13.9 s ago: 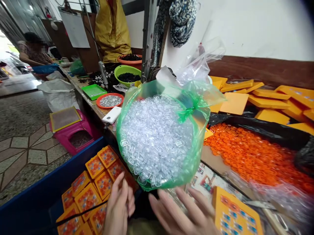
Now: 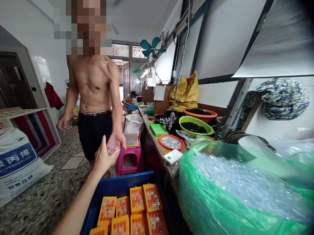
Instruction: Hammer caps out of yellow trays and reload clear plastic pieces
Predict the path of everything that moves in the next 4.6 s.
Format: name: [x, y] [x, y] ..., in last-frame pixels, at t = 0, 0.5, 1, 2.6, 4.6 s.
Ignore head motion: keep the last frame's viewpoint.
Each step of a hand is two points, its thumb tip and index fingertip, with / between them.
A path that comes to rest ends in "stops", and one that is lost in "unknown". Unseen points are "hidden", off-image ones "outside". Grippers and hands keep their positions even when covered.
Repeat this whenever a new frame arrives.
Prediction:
small clear plastic piece: [112, 149] [122, 151] outside hidden hidden
left hand: [118, 149]/[106, 135] [127, 153]/[127, 152] outside unknown

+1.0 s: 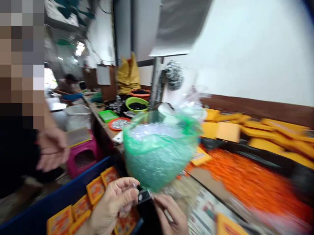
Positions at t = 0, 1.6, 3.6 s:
small clear plastic piece: [133, 197] [270, 204] outside
left hand: [137, 191]/[135, 186] [267, 201]/[259, 194] unknown
right hand: [159, 208]/[152, 203] [292, 210]/[274, 202] outside

